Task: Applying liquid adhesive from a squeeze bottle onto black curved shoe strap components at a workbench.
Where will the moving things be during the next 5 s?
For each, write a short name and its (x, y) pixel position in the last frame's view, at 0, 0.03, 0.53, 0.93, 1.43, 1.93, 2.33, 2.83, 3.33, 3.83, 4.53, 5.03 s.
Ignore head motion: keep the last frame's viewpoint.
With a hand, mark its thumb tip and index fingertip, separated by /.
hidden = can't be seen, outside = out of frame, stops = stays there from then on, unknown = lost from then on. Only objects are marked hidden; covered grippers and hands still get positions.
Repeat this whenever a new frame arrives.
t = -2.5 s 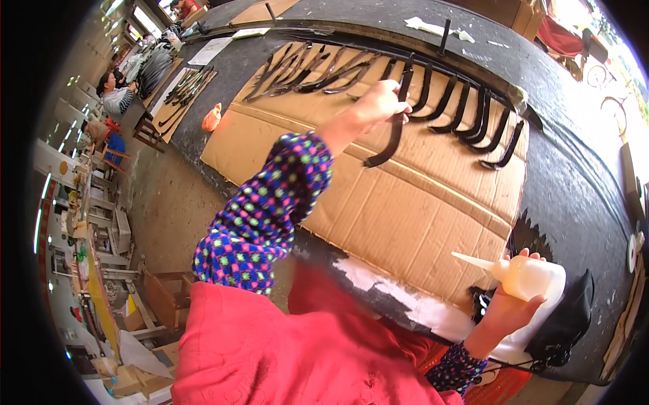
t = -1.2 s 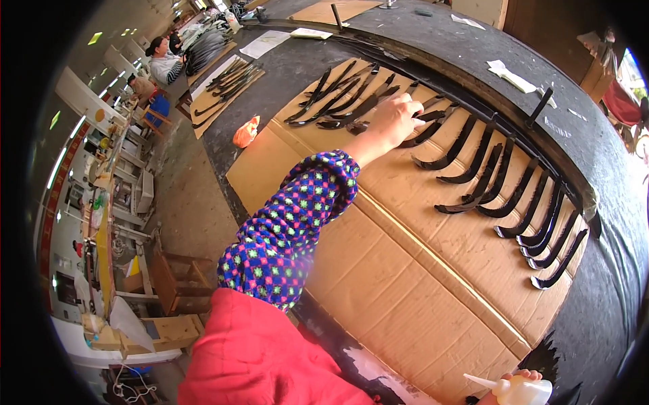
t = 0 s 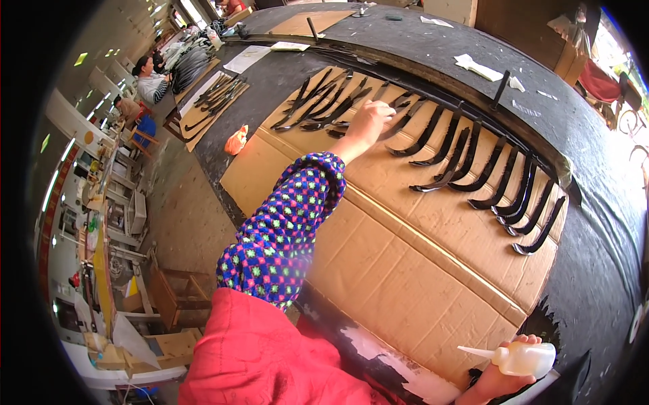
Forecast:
translucent glue squeeze bottle: (523, 358) (523, 358) (548, 397) outside outside outside outside outside outside outside stops
black curved shoe strap: hidden hidden hidden hidden hidden (545, 325) (546, 340) (472, 360) (402, 373) (391, 387) stops
left hand: (387, 117)/(394, 113) (388, 116)/(395, 113) (509, 284)/(504, 278) (535, 360)/(533, 335) (544, 350)/(534, 333) (541, 338)/(545, 322) (544, 346)/(559, 341) (500, 368)/(519, 328) (416, 378)/(413, 378) (397, 396)/(397, 396) (393, 399)/(397, 396) (394, 400)/(396, 398)
right hand: (532, 381)/(539, 339) (532, 380)/(540, 340) outside/(570, 382) unknown

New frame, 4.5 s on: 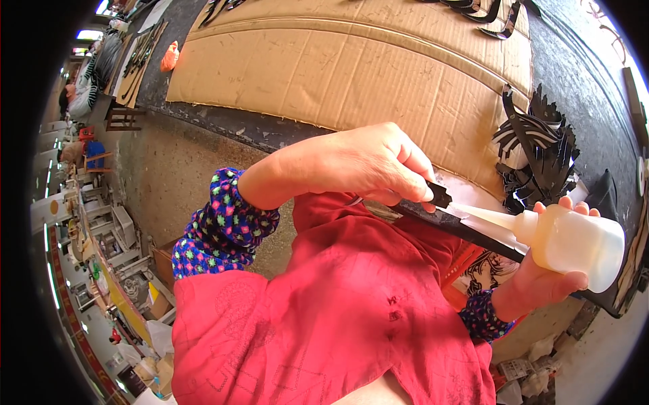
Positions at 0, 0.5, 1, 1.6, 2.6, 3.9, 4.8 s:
black curved shoe strap: (418, 191) (419, 195) (416, 204) (415, 207) (407, 198) (409, 200) (407, 207)
left hand: (426, 199)/(429, 203) (429, 202)/(430, 206) (426, 211)/(426, 217) (426, 214)/(423, 221) (422, 205)/(422, 212) (424, 207)/(421, 214) (424, 214)/(418, 216)

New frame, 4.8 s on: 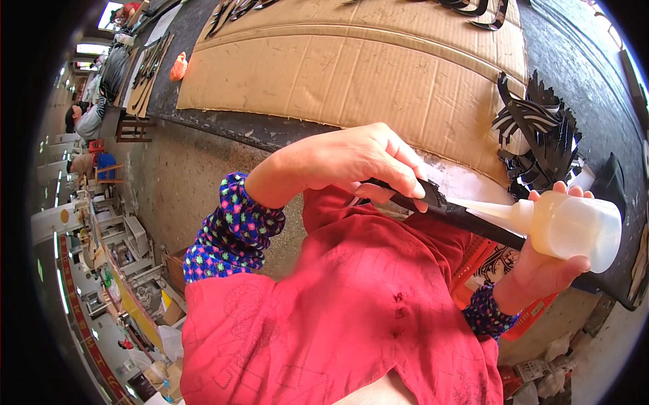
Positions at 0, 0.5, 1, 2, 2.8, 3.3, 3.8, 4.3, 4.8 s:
translucent glue squeeze bottle: (569, 228) (567, 225) (582, 230) (588, 241) (591, 280) (591, 288) (585, 248) (577, 240) (576, 243)
black curved shoe strap: (408, 190) (403, 185) (381, 64) (425, 6) stops
black curved shoe strap: hidden hidden hidden hidden (536, 147) (512, 154) (432, 178) (417, 183) (418, 182)
left hand: (424, 195)/(420, 200) (414, 179)/(414, 191) (402, 28)/(409, 50) outside (545, 168)/(545, 148) (515, 166)/(507, 154) (444, 185)/(439, 184) (432, 192)/(434, 188) (431, 191)/(435, 186)
right hand: (589, 268)/(585, 189) (585, 264)/(582, 185) (595, 257)/(593, 208) (599, 262)/(599, 228) (596, 310)/(605, 265) (593, 320)/(606, 267) (597, 293)/(602, 213) (590, 287)/(595, 199) (591, 288)/(593, 202)

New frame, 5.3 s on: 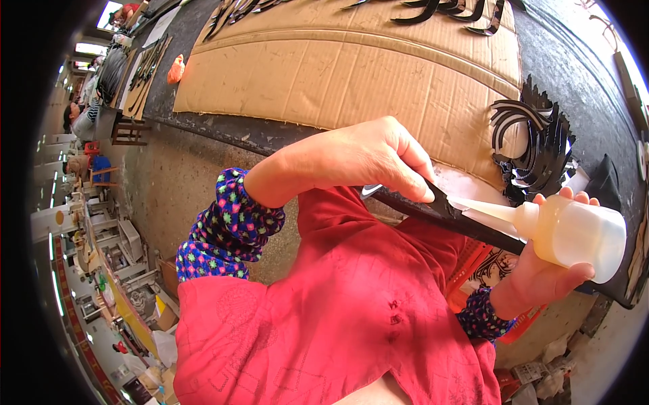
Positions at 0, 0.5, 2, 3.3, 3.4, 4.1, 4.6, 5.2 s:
translucent glue squeeze bottle: (573, 235) (572, 234) (568, 241) (565, 226) (565, 225) (562, 224) (559, 226) (553, 224)
right hand: (596, 277)/(591, 196) (595, 274)/(589, 194) (588, 279)/(583, 202) (590, 260)/(579, 194) (590, 259)/(579, 194) (588, 253)/(572, 193) (586, 254)/(571, 193) (580, 251)/(564, 192)

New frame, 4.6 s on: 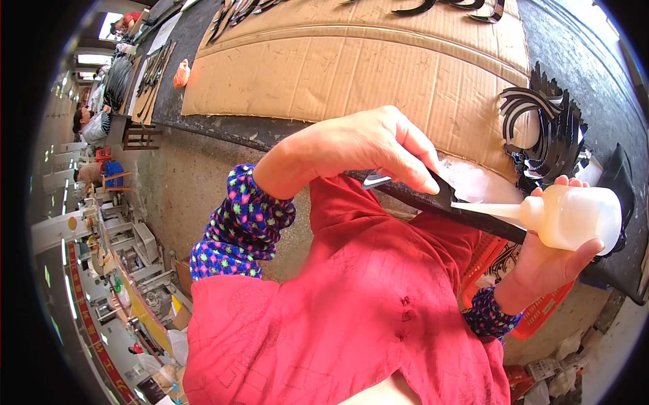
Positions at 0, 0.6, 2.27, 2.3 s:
translucent glue squeeze bottle: (573, 218) (566, 216) (601, 247) (601, 248)
left hand: (430, 192)/(436, 187) (428, 184)/(432, 179) (571, 92)/(556, 73) (568, 97)/(552, 79)
right hand: (600, 248)/(584, 183) (594, 245)/(577, 182) (610, 275)/(611, 232) (610, 277)/(612, 234)

